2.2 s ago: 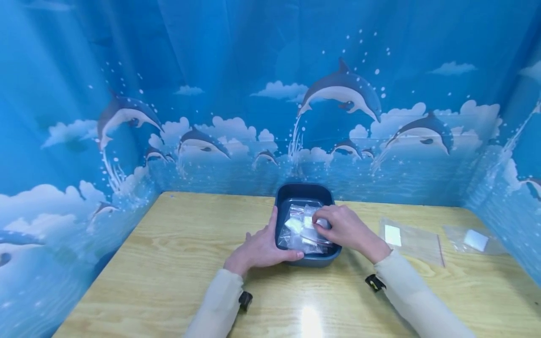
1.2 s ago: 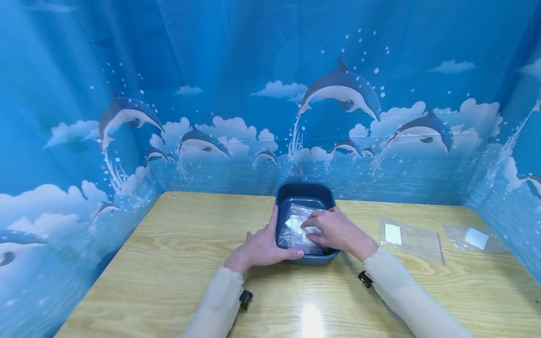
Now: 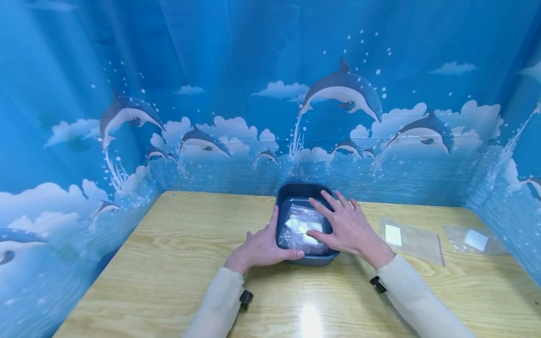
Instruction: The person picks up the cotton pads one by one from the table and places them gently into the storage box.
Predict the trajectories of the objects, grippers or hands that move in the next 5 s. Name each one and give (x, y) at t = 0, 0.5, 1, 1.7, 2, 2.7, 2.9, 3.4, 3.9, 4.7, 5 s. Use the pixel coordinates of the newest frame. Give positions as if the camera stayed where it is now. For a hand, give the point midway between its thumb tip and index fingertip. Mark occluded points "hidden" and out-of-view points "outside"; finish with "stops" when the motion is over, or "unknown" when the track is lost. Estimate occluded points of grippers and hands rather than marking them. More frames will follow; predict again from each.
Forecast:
cotton pad in clear zip bag: (413, 241) (413, 241) (413, 241) (413, 241) (413, 241) (413, 241) (413, 241) (410, 240) (411, 251) (407, 249) (404, 248)
right hand: (308, 216) (323, 214) (347, 216) (382, 222) (394, 223) (404, 225) (403, 229) (402, 238) (398, 233) (396, 245) (392, 242)

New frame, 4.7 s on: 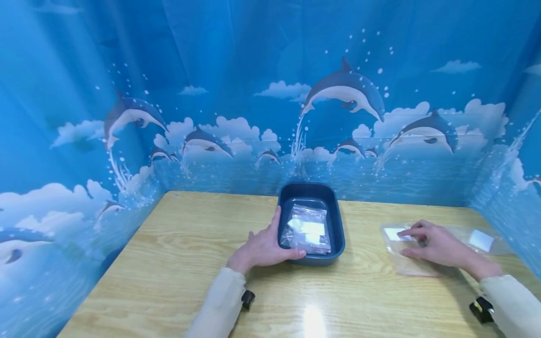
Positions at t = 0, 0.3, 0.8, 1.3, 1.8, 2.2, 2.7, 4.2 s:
cotton pad in clear zip bag: (407, 249) (404, 247) (398, 248) (397, 247) (397, 244) (394, 240) (388, 234) (338, 216)
right hand: (399, 246) (395, 242) (394, 246) (395, 241) (397, 236) (396, 232) (391, 224) (344, 207)

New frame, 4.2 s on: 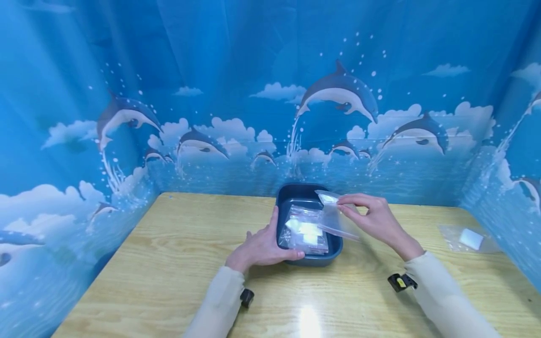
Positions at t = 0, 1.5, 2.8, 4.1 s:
cotton pad in clear zip bag: (336, 215) (307, 227) stops
right hand: (339, 207) (308, 216) (306, 221) (380, 218)

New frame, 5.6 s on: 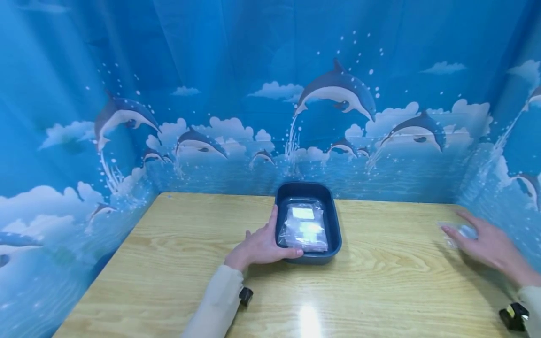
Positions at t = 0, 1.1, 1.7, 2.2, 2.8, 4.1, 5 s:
cotton pad in small clear bag: (465, 234) (441, 239) (437, 240) (433, 240) (414, 235) (359, 223) (322, 214)
right hand: (452, 217) (432, 237) (431, 241) (428, 240) (409, 232) (358, 222) (323, 216)

